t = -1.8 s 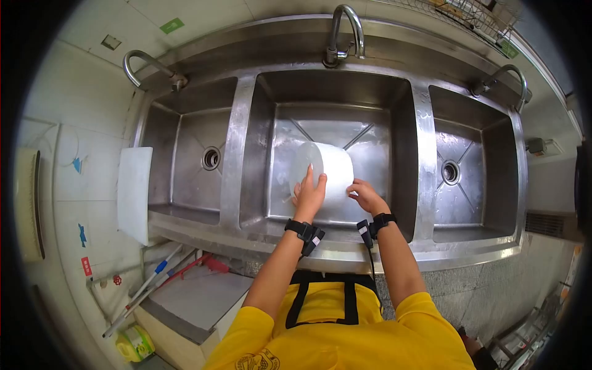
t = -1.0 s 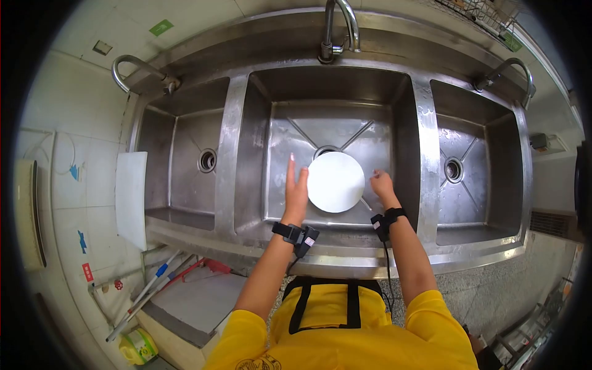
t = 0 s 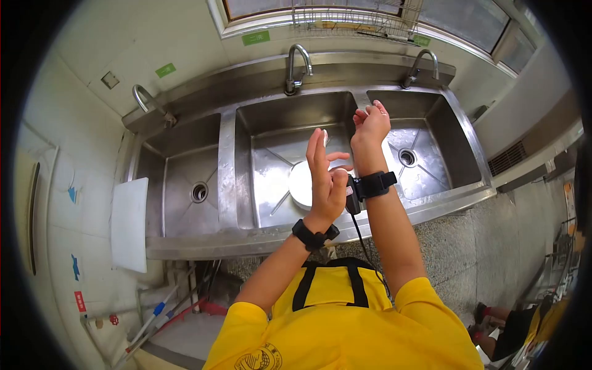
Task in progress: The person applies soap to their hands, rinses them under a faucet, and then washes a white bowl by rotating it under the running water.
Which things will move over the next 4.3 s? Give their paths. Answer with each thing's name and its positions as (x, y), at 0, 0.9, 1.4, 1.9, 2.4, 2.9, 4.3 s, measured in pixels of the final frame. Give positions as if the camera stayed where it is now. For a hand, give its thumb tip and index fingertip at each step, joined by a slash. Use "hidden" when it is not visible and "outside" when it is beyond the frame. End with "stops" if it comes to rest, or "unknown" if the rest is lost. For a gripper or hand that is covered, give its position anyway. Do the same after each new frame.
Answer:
left hand: (340, 167)/(321, 133) (335, 184)/(322, 159) (334, 189)/(322, 164) (331, 185)/(315, 161) (334, 183)/(310, 163) (334, 187)/(308, 167) (230, 141)/(239, 136)
right hand: (368, 107)/(374, 101) (364, 93)/(377, 76) (359, 99)/(374, 95) (381, 111)/(376, 114) (340, 101)/(358, 81) (346, 102)/(357, 96) (323, 168)/(319, 140)

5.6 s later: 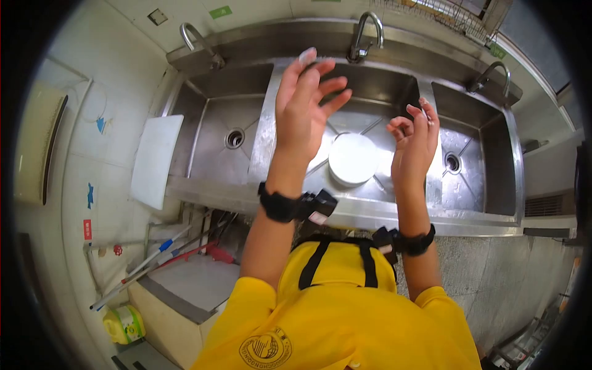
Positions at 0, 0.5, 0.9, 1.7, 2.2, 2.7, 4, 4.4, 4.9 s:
left hand: (307, 73)/(307, 54) (246, 126)/(254, 123) (255, 129)/(262, 129) (275, 111)/(281, 111) (317, 110)/(321, 108) (336, 108)/(340, 110) (378, 72)/(377, 77) (375, 74)/(373, 76) (373, 75)/(378, 77)
right hand: (419, 113)/(421, 101) (390, 65)/(396, 57) (366, 47)/(366, 35) (367, 57)/(366, 48) (366, 80)/(366, 86) (371, 72)/(367, 77) (413, 85)/(407, 82) (397, 84)/(391, 81) (377, 80)/(372, 79)

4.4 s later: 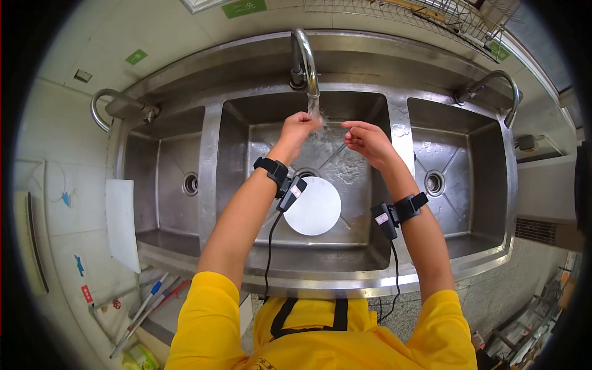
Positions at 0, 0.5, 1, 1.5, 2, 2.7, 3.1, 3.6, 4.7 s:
left hand: (320, 118)/(318, 120) (317, 121)/(324, 120) (307, 122)/(313, 123) (325, 110)/(324, 122) (249, 122)/(270, 113) (186, 156)/(211, 143) (155, 173)/(175, 155) (155, 181)/(171, 164) (181, 249)/(184, 239)
right hand: (352, 130)/(343, 125) (323, 128)/(317, 126) (313, 115)/(308, 116) (345, 130)/(338, 129) (310, 104)/(303, 101) (300, 210)/(289, 199) (257, 274)/(233, 272) (255, 284)/(241, 283) (348, 228)/(353, 227)

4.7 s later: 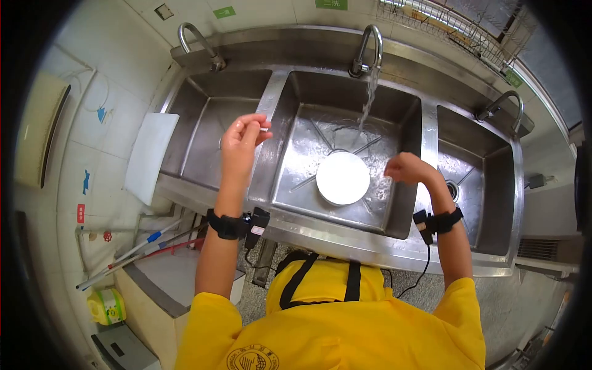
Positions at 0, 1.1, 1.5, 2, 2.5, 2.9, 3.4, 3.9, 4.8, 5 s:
white cylindrical bowl: (343, 179) (343, 179) (343, 179) (343, 179) (343, 179) (343, 179) (343, 179) (343, 179) (344, 163) (343, 155)
left hand: (257, 123)/(263, 118) (279, 226)/(286, 223) (295, 225)/(296, 219) (272, 207)/(276, 202) (247, 201)/(253, 196) (185, 213)/(189, 207) (197, 229)/(200, 225) (218, 207)/(222, 203) (220, 230)/(223, 226) (217, 237)/(219, 233)
right hand: (387, 170)/(390, 173) (376, 63)/(378, 62) (373, 59)/(383, 58) (379, 180)/(376, 180) (358, 186)/(351, 184) (399, 85)/(394, 74) (376, 68)/(370, 57) (375, 73)/(374, 71) (357, 167)/(358, 174) (369, 154)/(382, 155)

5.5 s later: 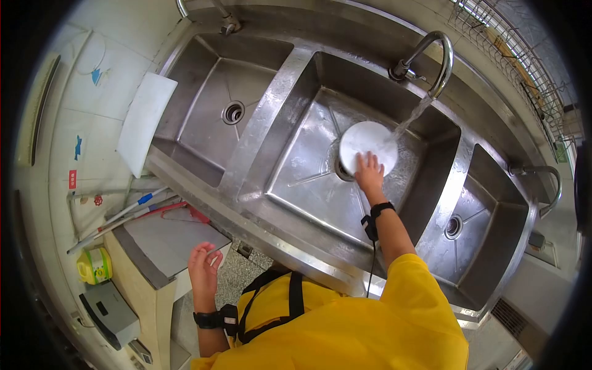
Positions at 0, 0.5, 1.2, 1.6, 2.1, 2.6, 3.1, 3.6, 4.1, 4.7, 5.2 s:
white cylindrical bowl: (368, 150) (379, 149) (382, 153) (383, 157) (380, 158) (376, 155) (384, 145) (383, 146) (377, 151) (379, 156) (384, 154)
left hand: (203, 249)/(206, 244) (210, 242)/(213, 237) (212, 250)/(214, 244) (229, 215)/(234, 209) (355, 159)/(350, 150) (356, 158)/(349, 147) (355, 153)/(349, 139) (352, 151)/(352, 136) (361, 147)/(346, 141) (365, 155)/(349, 145) (372, 154)/(365, 139)
right hand: (357, 175)/(359, 154) (376, 167)/(385, 150) (376, 160)/(393, 146) (386, 167)/(402, 146) (389, 167)/(405, 164) (385, 167)/(398, 160) (400, 170)/(412, 156) (411, 163)/(413, 161) (395, 169)/(405, 163) (384, 171)/(403, 159) (383, 166)/(402, 140)

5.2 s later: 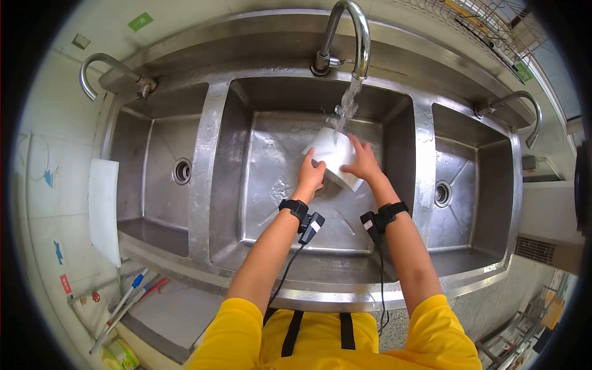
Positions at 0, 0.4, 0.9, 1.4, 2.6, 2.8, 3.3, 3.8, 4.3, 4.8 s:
white cylindrical bowl: (337, 159) (337, 170) (334, 177) (314, 178) (322, 151) (324, 147) (312, 141) (303, 142) (324, 156) (329, 156)
left hand: (326, 164)/(313, 150) (329, 168)/(315, 153) (330, 183)/(319, 154) (315, 177)/(292, 158) (307, 148)/(280, 146) (311, 145)/(281, 146) (297, 141)/(267, 144) (284, 147)/(258, 148) (300, 166)/(273, 156) (314, 162)/(284, 145)
right hand: (343, 170)/(352, 135) (332, 148)/(346, 141) (346, 146)/(349, 144) (322, 165)/(326, 157) (328, 173)/(323, 156) (335, 159)/(334, 142) (330, 165)/(325, 150) (333, 159)/(335, 140) (334, 134)/(343, 117) (325, 149)/(324, 125)

